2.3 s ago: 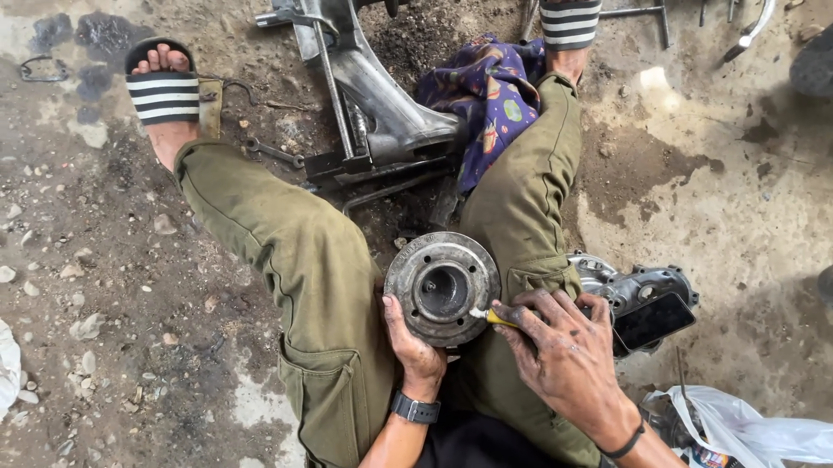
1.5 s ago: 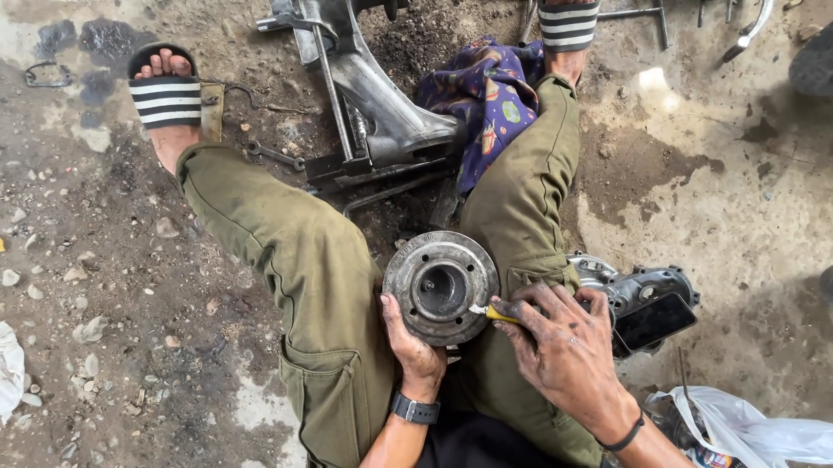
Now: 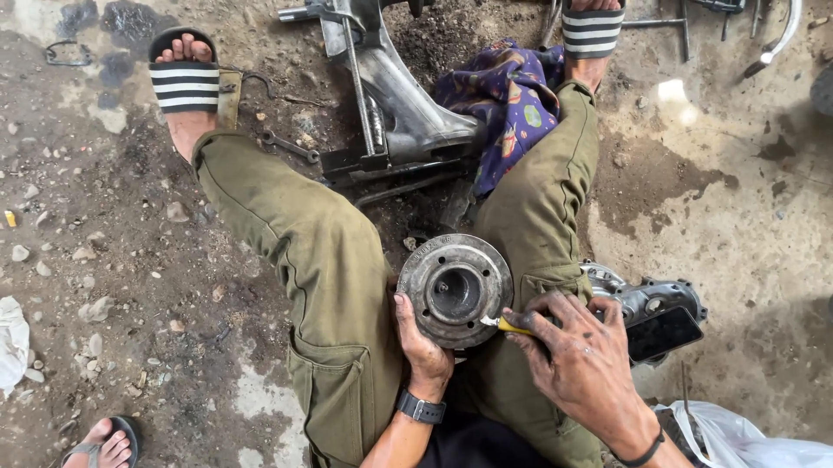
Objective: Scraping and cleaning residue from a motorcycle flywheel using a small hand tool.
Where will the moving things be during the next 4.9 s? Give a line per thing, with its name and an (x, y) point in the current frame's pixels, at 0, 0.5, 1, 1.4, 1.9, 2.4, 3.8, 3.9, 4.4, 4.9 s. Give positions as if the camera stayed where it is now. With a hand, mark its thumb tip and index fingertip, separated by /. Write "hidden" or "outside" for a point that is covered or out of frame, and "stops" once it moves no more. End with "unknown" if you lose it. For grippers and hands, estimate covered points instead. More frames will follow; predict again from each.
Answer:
round finned metal engine part (flywheel): (454, 291) (454, 291) (451, 292) (450, 291) (452, 291) (451, 291) (431, 301) (427, 308) (432, 320) (457, 324)
yellow utility knife: (513, 326) (517, 320) (516, 323) (512, 334) (514, 336) (515, 330) (542, 317) (541, 310) (572, 291) (530, 315)
left hand: (397, 303)/(406, 278) (398, 306)/(405, 283) (397, 311)/(397, 290) (394, 309)/(399, 285) (398, 310)/(399, 290) (391, 306)/(405, 277) (366, 301)/(380, 281) (359, 306)/(369, 276) (353, 306)/(377, 270) (394, 282)/(415, 248)
right hand: (519, 335)/(511, 318) (514, 331)/(514, 302) (512, 332)/(515, 303) (507, 345)/(508, 317) (510, 346)/(511, 318) (510, 339)/(512, 314) (524, 339)/(515, 267) (490, 345)/(534, 248) (541, 281)/(540, 301) (497, 313)/(496, 264)

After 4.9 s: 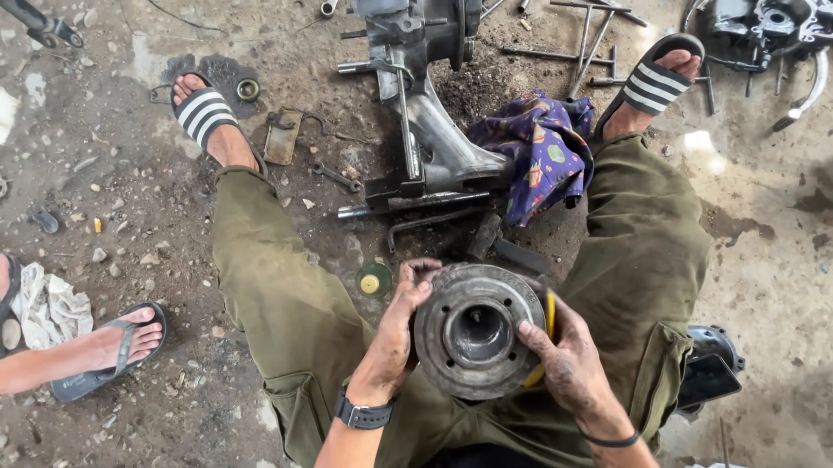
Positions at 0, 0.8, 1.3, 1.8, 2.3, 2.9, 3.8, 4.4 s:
round finned metal engine part (flywheel): (479, 331) (477, 337) (462, 325) (456, 319) (476, 316) (481, 306) stops
yellow utility knife: (548, 328) (550, 323) (539, 365) (528, 378) (540, 343) (538, 337) (541, 333) (546, 332)
left hand: (424, 286)/(444, 261) (423, 292)/(447, 288) (418, 319)/(403, 294) (414, 331)/(420, 301) (433, 315)/(427, 282) (440, 303)/(442, 275) stops
right hand: (516, 322)/(517, 281) (511, 326)/(513, 279) (502, 356)/(520, 323) (493, 374)/(509, 354) (533, 352)/(530, 311) (530, 346)/(537, 314) (532, 340)/(538, 310) (533, 338)/(531, 305)

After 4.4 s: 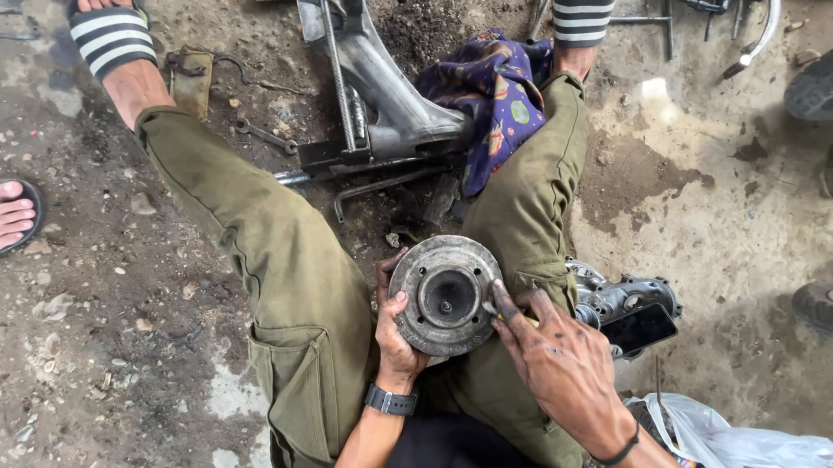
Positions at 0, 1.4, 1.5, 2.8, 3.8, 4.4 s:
right hand: (499, 327)/(497, 289) (508, 336)/(509, 311) (506, 343)/(506, 316) (510, 325)/(512, 306) (511, 325)/(515, 304) (513, 314)/(523, 301)

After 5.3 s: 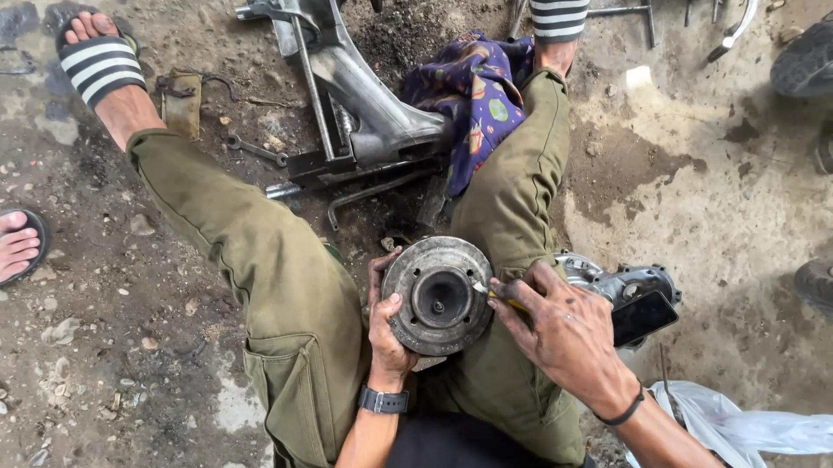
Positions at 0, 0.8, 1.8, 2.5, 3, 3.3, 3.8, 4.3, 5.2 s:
yellow utility knife: (505, 299) (506, 299) (509, 299) (511, 288) (509, 313) (508, 309) (512, 322) stops
left hand: (397, 298)/(399, 256) (398, 299)/(400, 258) (398, 298)/(400, 258) (396, 294)/(399, 256) (395, 303)/(389, 268) (393, 303)/(387, 266) (393, 306)/(384, 266) (391, 307)/(382, 270) (388, 308)/(383, 273)
right hand: (497, 305)/(512, 297) (498, 307)/(510, 297) (499, 305)/(504, 287) (496, 292)/(504, 279) (497, 317)/(503, 299) (498, 314)/(502, 294) (498, 325)/(510, 314) (494, 326)/(503, 311) (495, 326)/(510, 321)

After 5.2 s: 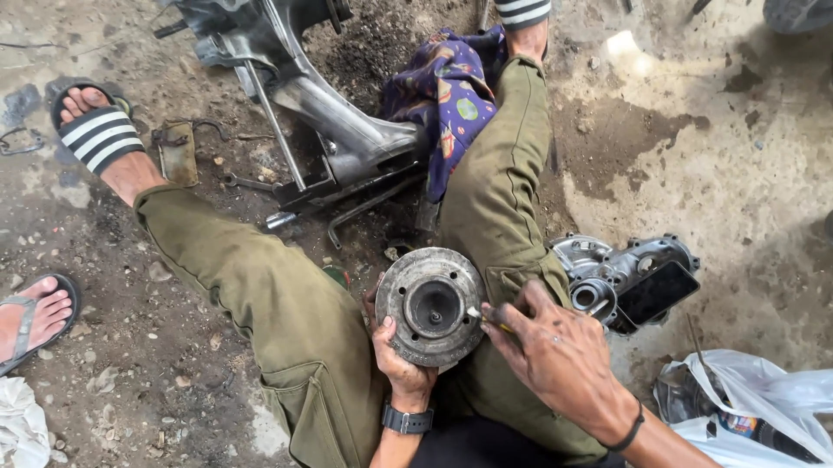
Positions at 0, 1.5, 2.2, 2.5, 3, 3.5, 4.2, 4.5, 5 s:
yellow utility knife: (501, 326) (497, 290) (500, 323) (511, 326) (507, 293) (539, 253) (540, 270) (545, 282) (545, 293)
left hand: (387, 322)/(379, 288) (390, 310)/(384, 272) (387, 316)/(383, 278) (384, 321)/(393, 297) (387, 315)/(384, 287) (382, 309)/(385, 277) (379, 312)/(381, 281) stops
right hand: (488, 328)/(504, 321) (483, 297)/(505, 292) (488, 328)/(510, 324) (494, 334)/(507, 311) (492, 304)/(521, 290) (472, 278)/(497, 268) (468, 297)/(494, 290) (473, 302)/(495, 302) (475, 311)/(494, 303)

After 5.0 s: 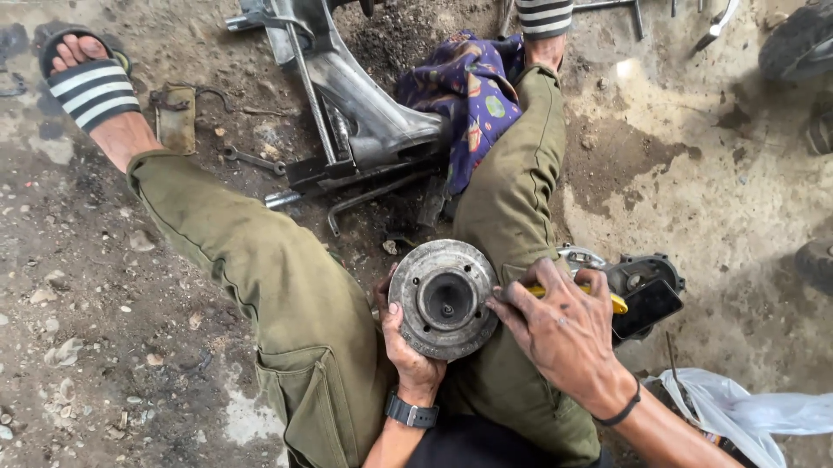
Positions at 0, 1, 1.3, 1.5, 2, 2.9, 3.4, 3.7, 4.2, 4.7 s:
round finned metal engine part (flywheel): (444, 299) (443, 300) (443, 302) (443, 303) (444, 304) (447, 304) (449, 304) (454, 310) (477, 313) (491, 316)
yellow utility knife: (562, 292) (565, 297) (563, 295) (558, 304) (557, 315) (564, 320) (561, 325) (533, 298) (540, 285) (614, 259)
left hand: (391, 307)/(393, 273) (390, 318)/(398, 301) (392, 317)/(388, 282) (392, 325)/(389, 292) (394, 328)/(387, 295) (399, 331)/(393, 298) (402, 331)/(392, 296) (424, 346)/(398, 304) (479, 364)/(446, 315) (508, 375)/(468, 320)
right hand: (490, 305)/(509, 298) (496, 305)/(526, 307) (496, 295)/(519, 296) (495, 295)/(520, 304) (494, 298)/(517, 305) (499, 294)/(520, 300) (498, 305)/(522, 306) (507, 292)/(519, 285) (518, 283)/(520, 273) (533, 284)/(539, 279)

